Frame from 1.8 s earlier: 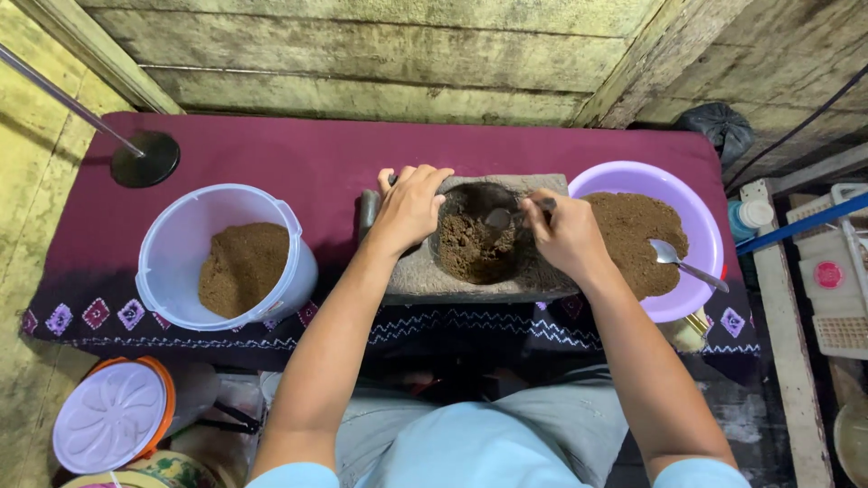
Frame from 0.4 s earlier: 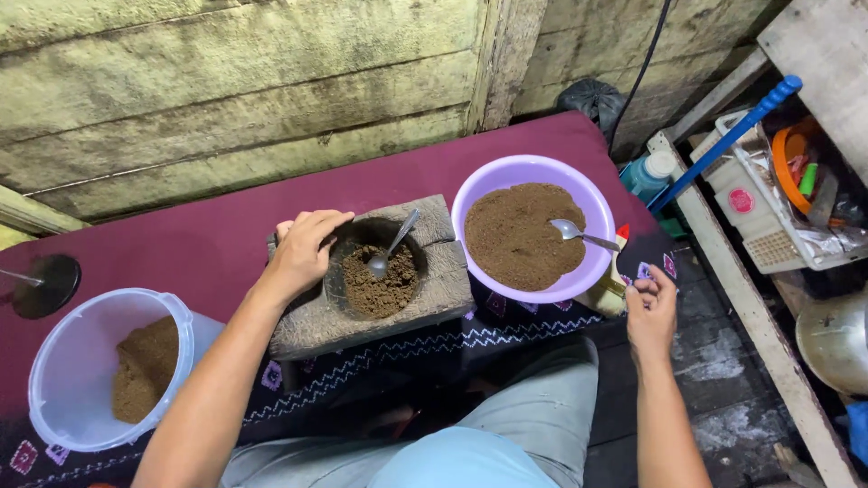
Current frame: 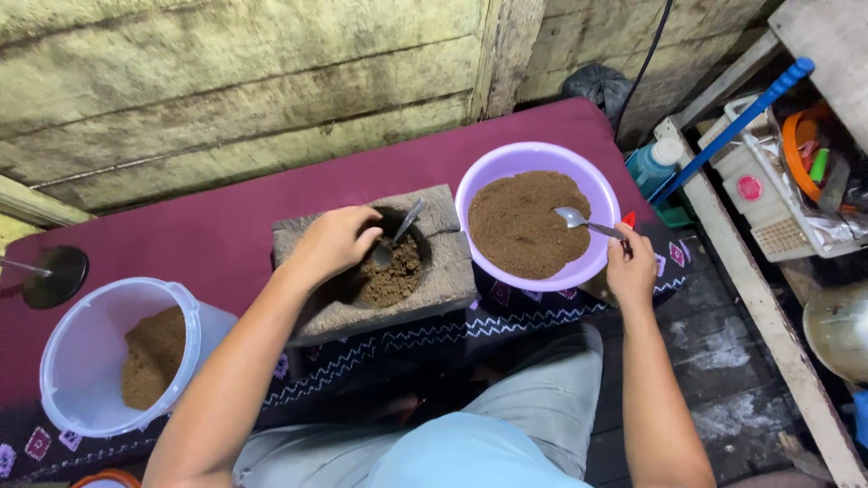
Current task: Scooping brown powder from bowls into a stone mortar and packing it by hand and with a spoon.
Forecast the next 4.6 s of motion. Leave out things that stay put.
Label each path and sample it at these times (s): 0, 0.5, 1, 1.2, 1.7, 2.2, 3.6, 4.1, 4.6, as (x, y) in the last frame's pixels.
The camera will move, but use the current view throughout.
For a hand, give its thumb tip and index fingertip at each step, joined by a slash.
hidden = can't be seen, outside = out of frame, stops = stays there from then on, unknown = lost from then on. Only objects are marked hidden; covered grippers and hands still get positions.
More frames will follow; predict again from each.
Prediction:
small metal spoon: (399, 233) (371, 225) (322, 256) (318, 256) (316, 260) (320, 261) (310, 273) (320, 268) (348, 229)
larger metal spoon: (590, 225) (583, 219) (535, 200) (423, 230) (388, 228) (384, 255) (371, 231) (405, 245) (411, 261)
left hand: (376, 232)/(381, 218) (377, 235)/(367, 231) (331, 258)/(330, 260) (326, 258)/(325, 259) (322, 261)/(324, 264) (326, 262)/(329, 266) (318, 272)/(317, 277) (330, 263)/(337, 264) (349, 226)/(349, 230)
right hand: (614, 237)/(618, 222) (591, 234)/(591, 221) (560, 214)/(553, 207) (443, 239)/(434, 236) (397, 238)/(395, 228) (396, 265)/(395, 259) (384, 239)/(375, 230) (422, 249)/(412, 244) (418, 261)/(413, 262)

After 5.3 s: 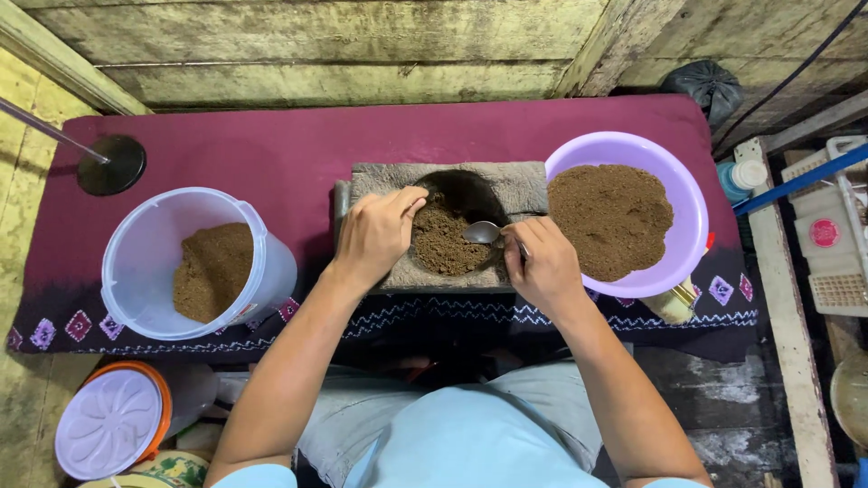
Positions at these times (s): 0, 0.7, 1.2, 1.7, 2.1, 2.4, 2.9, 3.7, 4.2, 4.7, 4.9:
small metal spoon: (422, 203) (411, 217) (403, 227) (402, 229) (398, 226) hidden hidden (396, 223) stops
larger metal spoon: (500, 237) (472, 213) (460, 225) (474, 199) (475, 223) (453, 249) (486, 218) (448, 242) (449, 256) (470, 239) (464, 225)
left hand: (421, 197)/(427, 202) (423, 236)/(422, 238) (412, 228)/(413, 226) (409, 228)/(410, 226) (408, 226)/(409, 226) (408, 227)/(408, 223) (407, 224)/(407, 224) (401, 219)/(404, 220) (395, 214)/(399, 221) stops
right hand: (510, 239)/(505, 237) (478, 228)/(483, 225) (466, 233)/(470, 231) (484, 217)/(479, 203) (481, 233)/(482, 232) (470, 255)/(461, 253) (487, 222)/(498, 221) (456, 249)/(444, 248) (442, 244)/(442, 263) (463, 227)/(465, 247) (461, 206)/(456, 231)

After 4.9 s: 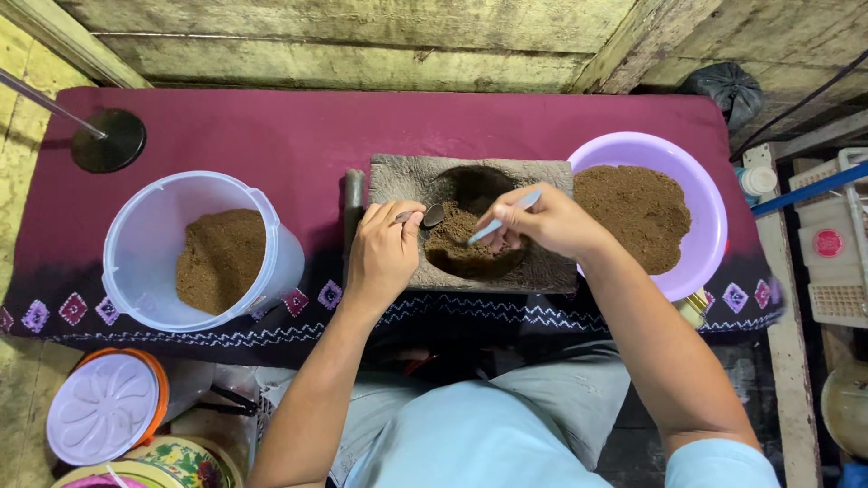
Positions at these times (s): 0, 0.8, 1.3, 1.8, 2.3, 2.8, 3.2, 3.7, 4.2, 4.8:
small metal spoon: (418, 217) (419, 218) (416, 218) (417, 223) (450, 240) (444, 245) (447, 225) (440, 222) (432, 218) (425, 226)
larger metal spoon: (491, 226) (475, 229) (519, 217) (506, 206) (514, 224) (498, 220) (488, 217) (477, 214) (493, 212) (483, 214)
left hand: (420, 211)/(420, 223) (421, 211)/(422, 219) (420, 214)/(421, 222) (422, 218)/(426, 221) (450, 236)/(449, 239) (454, 246)/(450, 247) (450, 220)/(453, 222) (447, 226)/(440, 236) (442, 218)/(443, 220) (434, 233)/(431, 235)
right hand: (488, 207)/(481, 232) (461, 216)/(463, 243) (507, 202)/(509, 227) (495, 205)/(489, 212) (524, 228)/(509, 216) (510, 222)/(506, 216) (486, 222)/(493, 224) (480, 229)/(489, 229) (509, 218)/(505, 218) (496, 215)/(489, 212)

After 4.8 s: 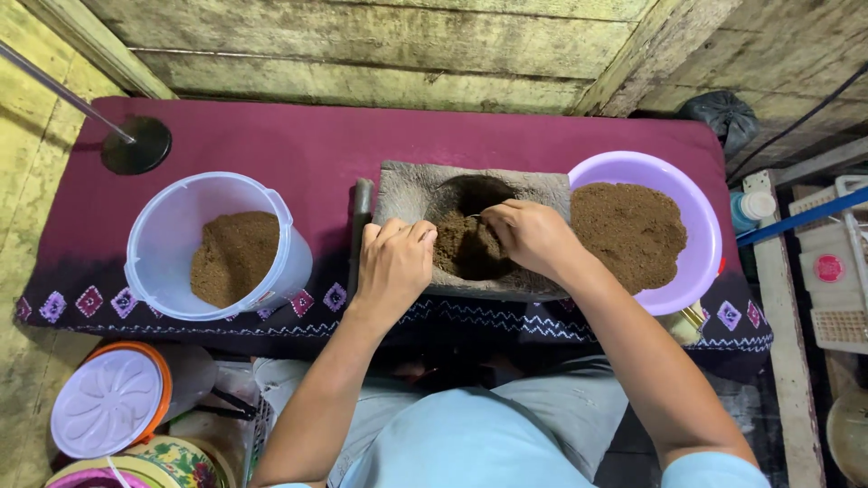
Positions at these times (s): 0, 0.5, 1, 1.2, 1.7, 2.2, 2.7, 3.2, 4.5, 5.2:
small metal spoon: (426, 228) (421, 235) (423, 226) (423, 223) (427, 232) (432, 239) (423, 224) (418, 221) (414, 220) (397, 223)
larger metal spoon: (481, 221) (491, 242) (466, 257) (480, 222) (490, 239) (491, 230) (495, 237) (500, 232) (492, 244) (467, 203)
left hand: (434, 235)/(431, 238) (431, 231)/(431, 230) (427, 227)/(430, 223) (424, 228)/(427, 223) (435, 234)/(433, 225) (441, 236)/(442, 238) (427, 224)/(429, 220) (419, 221)/(421, 216) (418, 225)/(422, 232) (399, 223)/(412, 240)
right hand: (494, 222)/(487, 219) (493, 224)/(498, 232) (482, 266)/(468, 255) (496, 231)/(485, 219) (506, 244)/(492, 235) (500, 229)/(490, 225) (502, 237)/(495, 233) (513, 231)/(504, 229) (499, 245)/(501, 246) (473, 207)/(469, 200)

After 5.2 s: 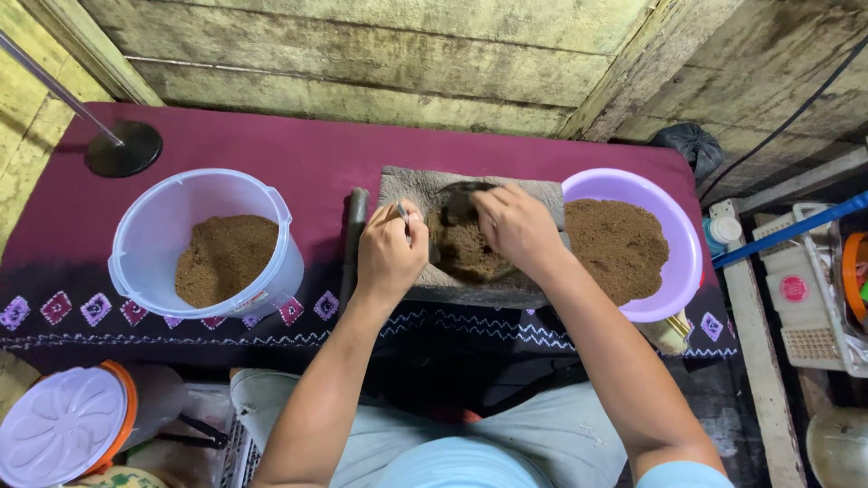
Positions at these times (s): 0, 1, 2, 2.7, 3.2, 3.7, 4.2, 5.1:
small metal spoon: (406, 218) (417, 229) (417, 218) stops
larger metal spoon: (472, 205) (473, 239) (488, 238) (502, 236) (493, 228) (477, 228) (472, 230) (493, 248)
left hand: (408, 218)/(420, 237) (413, 219)/(417, 241) (425, 221)/(424, 240) (424, 215)/(427, 224) stops
right hand: (479, 207)/(474, 202) (481, 236)/(482, 238) (487, 234)/(491, 248) (510, 239)/(503, 239) (501, 225)/(498, 219) (481, 226)/(473, 227) (459, 233)/(457, 243) (492, 245)/(501, 250)

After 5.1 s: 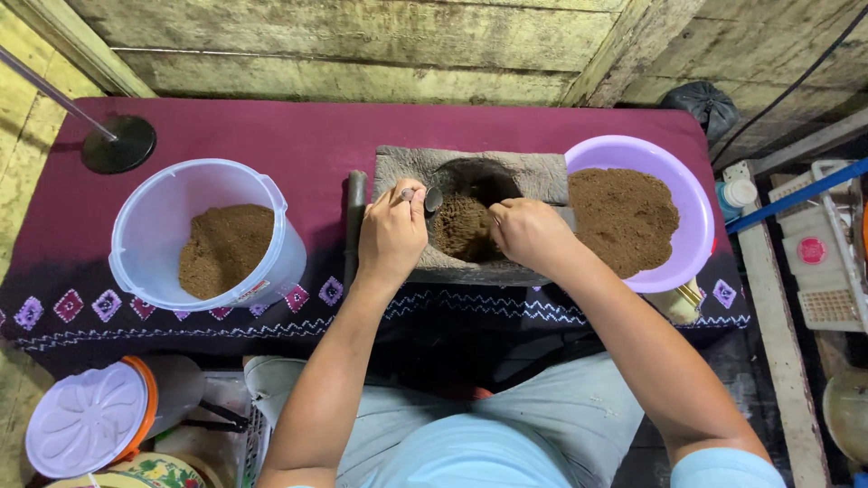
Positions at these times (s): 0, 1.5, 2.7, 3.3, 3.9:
small metal spoon: (418, 198) (418, 197) (418, 195) (426, 198) (457, 184)
larger metal spoon: (494, 224) (475, 198) (473, 211) (513, 224) (515, 229)
left hand: (419, 191)/(421, 197) (421, 191)/(421, 200) (422, 190)/(422, 195) (427, 193)/(432, 209) (466, 184)/(459, 196)
right hand: (492, 221)/(501, 225) (495, 204)/(485, 195) (461, 218)/(457, 222) (515, 229)/(511, 214) (527, 238)/(515, 229)

